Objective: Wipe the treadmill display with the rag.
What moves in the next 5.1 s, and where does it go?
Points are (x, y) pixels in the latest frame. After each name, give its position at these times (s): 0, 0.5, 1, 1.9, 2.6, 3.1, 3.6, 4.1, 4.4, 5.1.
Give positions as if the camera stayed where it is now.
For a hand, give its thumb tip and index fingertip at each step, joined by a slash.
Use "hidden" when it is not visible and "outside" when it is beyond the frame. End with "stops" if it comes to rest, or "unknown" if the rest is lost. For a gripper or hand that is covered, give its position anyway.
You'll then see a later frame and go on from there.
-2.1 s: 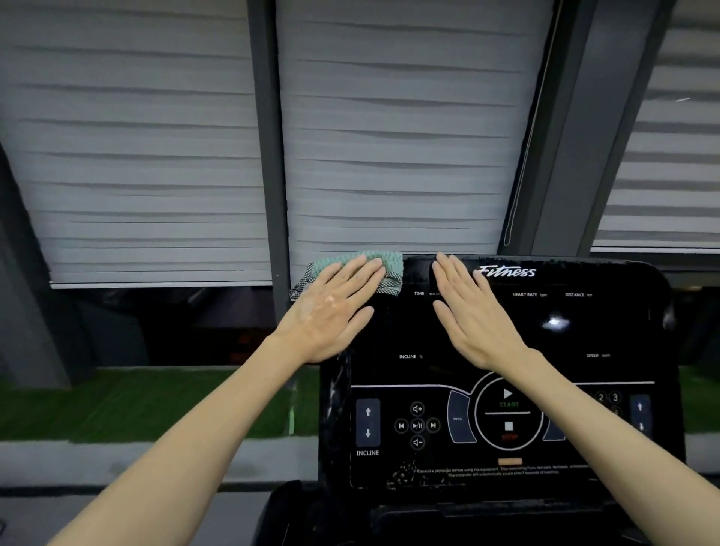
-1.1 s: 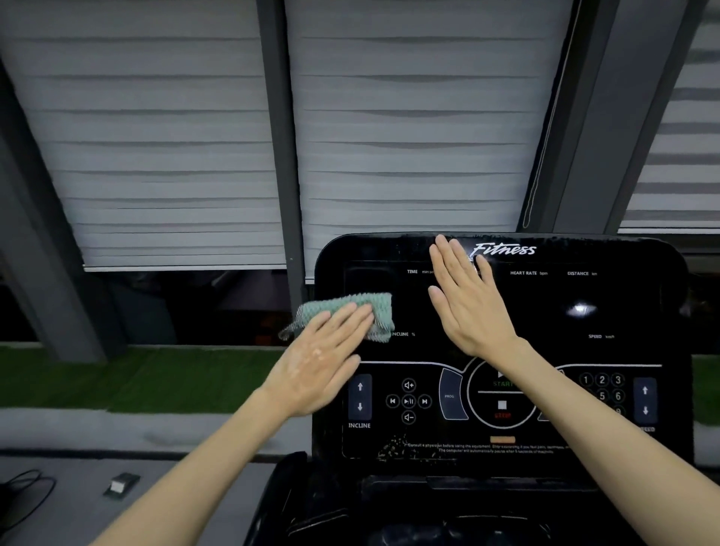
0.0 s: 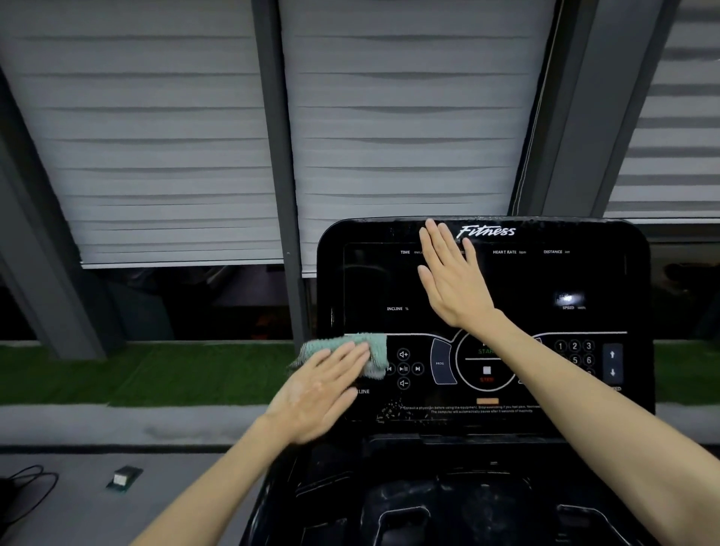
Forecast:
teal cleaning rag: (349, 352) (346, 388) (345, 308) (346, 283) (409, 411) (437, 389) (371, 230) (385, 401) (384, 312) (351, 416)
left hand: (353, 387)/(361, 350) (351, 425)/(362, 383) (353, 338)/(360, 300) (356, 316)/(359, 278) (418, 447)/(431, 409) (449, 422)/(461, 388) (386, 260)/(393, 228) (385, 440)/(398, 404) (387, 345)/(397, 312) (348, 464)/(368, 426)
right hand: (424, 265)/(428, 231) (424, 265)/(427, 231) (424, 264)/(426, 230) (425, 264)/(426, 230) (426, 263)/(425, 230) (429, 262)/(426, 231) (436, 251)/(429, 222) (443, 259)/(439, 228) (449, 260)/(444, 229) (440, 292)/(437, 261)

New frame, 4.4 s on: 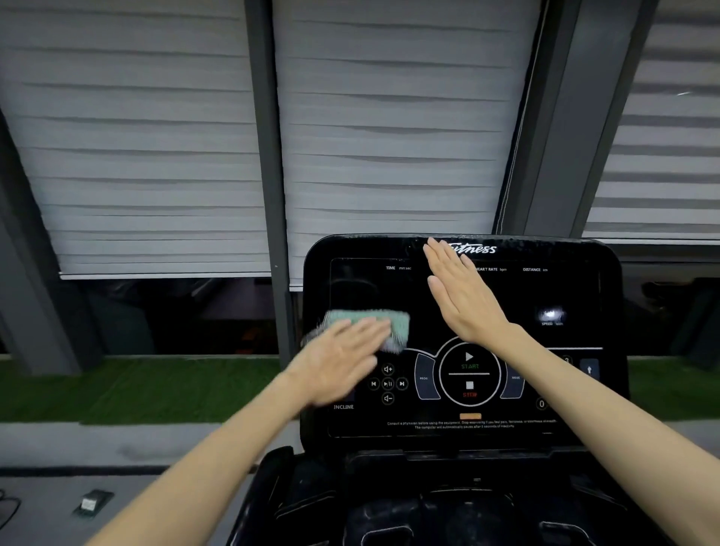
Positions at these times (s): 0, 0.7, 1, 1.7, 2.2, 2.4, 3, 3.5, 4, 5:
teal cleaning rag: (369, 326) (335, 433) (335, 430) (379, 309) (420, 279) (423, 288) (415, 312) (410, 310) (436, 335) (401, 260)
left hand: (371, 359)/(382, 327) (330, 483)/(352, 442) (271, 455)/(346, 434) (345, 305)/(367, 292) (407, 299)/(395, 280) (424, 314)/(410, 292) (381, 290)/(378, 265) (393, 272)/(394, 292) (413, 315)/(422, 314) (380, 250)/(380, 243)
right hand: (432, 277)/(428, 246) (423, 308)/(421, 277) (432, 335)/(426, 304) (425, 290)/(401, 290) (415, 292)/(407, 287) (418, 290)/(402, 303) (435, 286)/(430, 265) (433, 290)/(419, 279) (454, 304)/(440, 299) (404, 265)/(406, 254)

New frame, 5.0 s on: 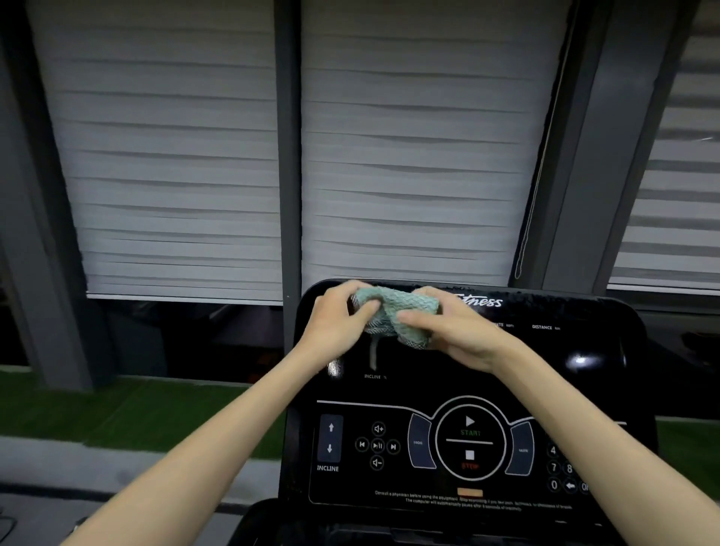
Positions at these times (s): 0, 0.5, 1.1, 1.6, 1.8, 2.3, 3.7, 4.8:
teal cleaning rag: (395, 312) (345, 262) (366, 293) (494, 299) (432, 296) (495, 300) (577, 308) (524, 302)
left hand: (374, 299)/(375, 291) (337, 331)/(323, 294) (333, 328)/(321, 294) (336, 330)/(320, 295) (337, 331)/(320, 295) (338, 332)/(320, 297) (338, 334)/(321, 297) (345, 333)/(322, 295)
right hand: (397, 318)/(399, 307) (355, 277)/(355, 270) (357, 275)/(370, 289) (489, 282)/(498, 297) (427, 278)/(435, 286) (494, 284)/(494, 292) (577, 291)/(571, 295) (528, 290)/(527, 298)

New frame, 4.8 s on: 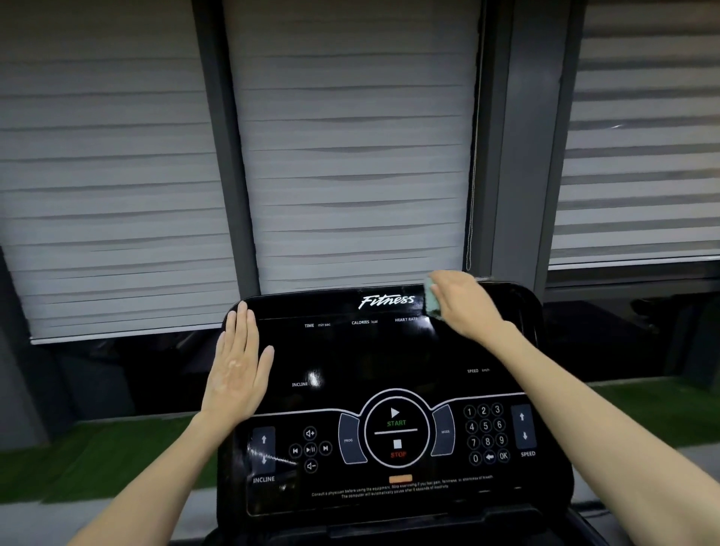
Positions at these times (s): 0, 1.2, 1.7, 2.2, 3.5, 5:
teal cleaning rag: (435, 295) (384, 483) (374, 505) (311, 521) (373, 520) (446, 512)
left hand: (268, 346)/(246, 313) (362, 463)/(355, 458) (379, 517)/(373, 489) outside/(298, 522) (228, 499)/(231, 442) (234, 501)/(232, 444)
right hand: (436, 284)/(438, 291) (398, 452)/(366, 458) (377, 469)/(349, 485) (315, 530)/(313, 496) outside/(370, 524) (468, 532)/(445, 511)

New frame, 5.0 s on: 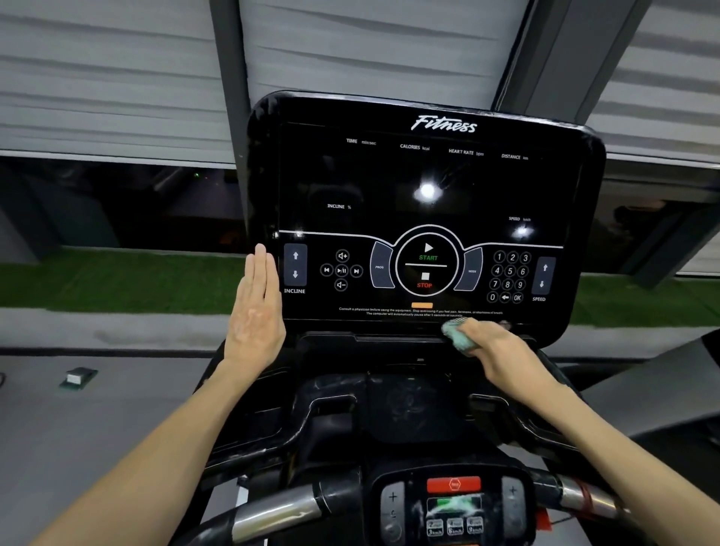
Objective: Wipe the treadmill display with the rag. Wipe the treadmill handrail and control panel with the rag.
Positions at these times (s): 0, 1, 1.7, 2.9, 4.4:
teal cleaning rag: (458, 333) (508, 329) (523, 330) (361, 350) (241, 411)
left hand: (263, 307)/(262, 257) (262, 306)/(261, 257) (263, 306)/(262, 258) (348, 333)/(354, 318) (230, 414)/(227, 400)
right hand: (475, 349)/(458, 332) (522, 348)/(509, 332) (538, 357)/(531, 343) (371, 340)/(362, 332) (232, 428)/(235, 402)

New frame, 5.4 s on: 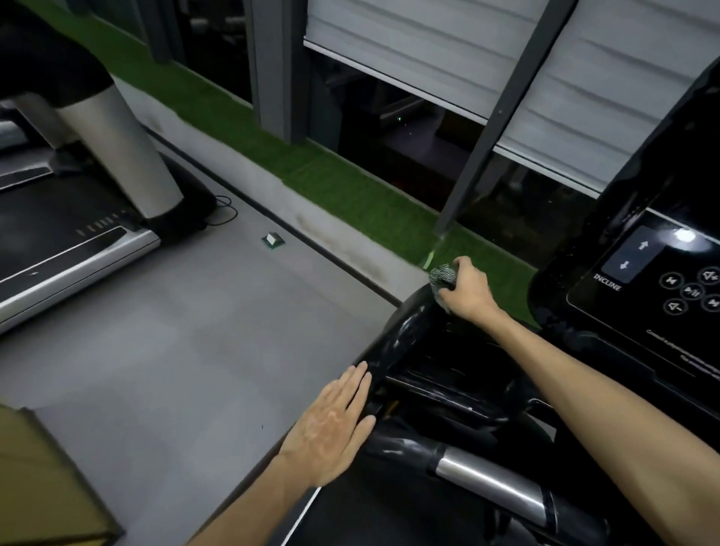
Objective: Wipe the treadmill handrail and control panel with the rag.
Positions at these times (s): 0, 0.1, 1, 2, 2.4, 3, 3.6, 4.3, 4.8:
teal cleaning rag: (444, 281) (440, 273) (406, 318) (375, 356) (430, 381) (469, 403) (499, 405) (492, 315) (473, 310)
left hand: (369, 412)/(365, 375) (369, 411)/(364, 376) (368, 406)/(367, 370) (364, 414)/(359, 365) (364, 411)/(364, 365) (367, 414)/(366, 363) (422, 347)/(415, 315) stops
right hand: (443, 290)/(455, 268) (442, 286)/(449, 267) (409, 330)/(403, 323) (385, 370)/(375, 361) (463, 385)/(417, 374) (509, 415)/(457, 403) (535, 425)/(485, 399) (504, 322)/(498, 320) (484, 313)/(480, 306)

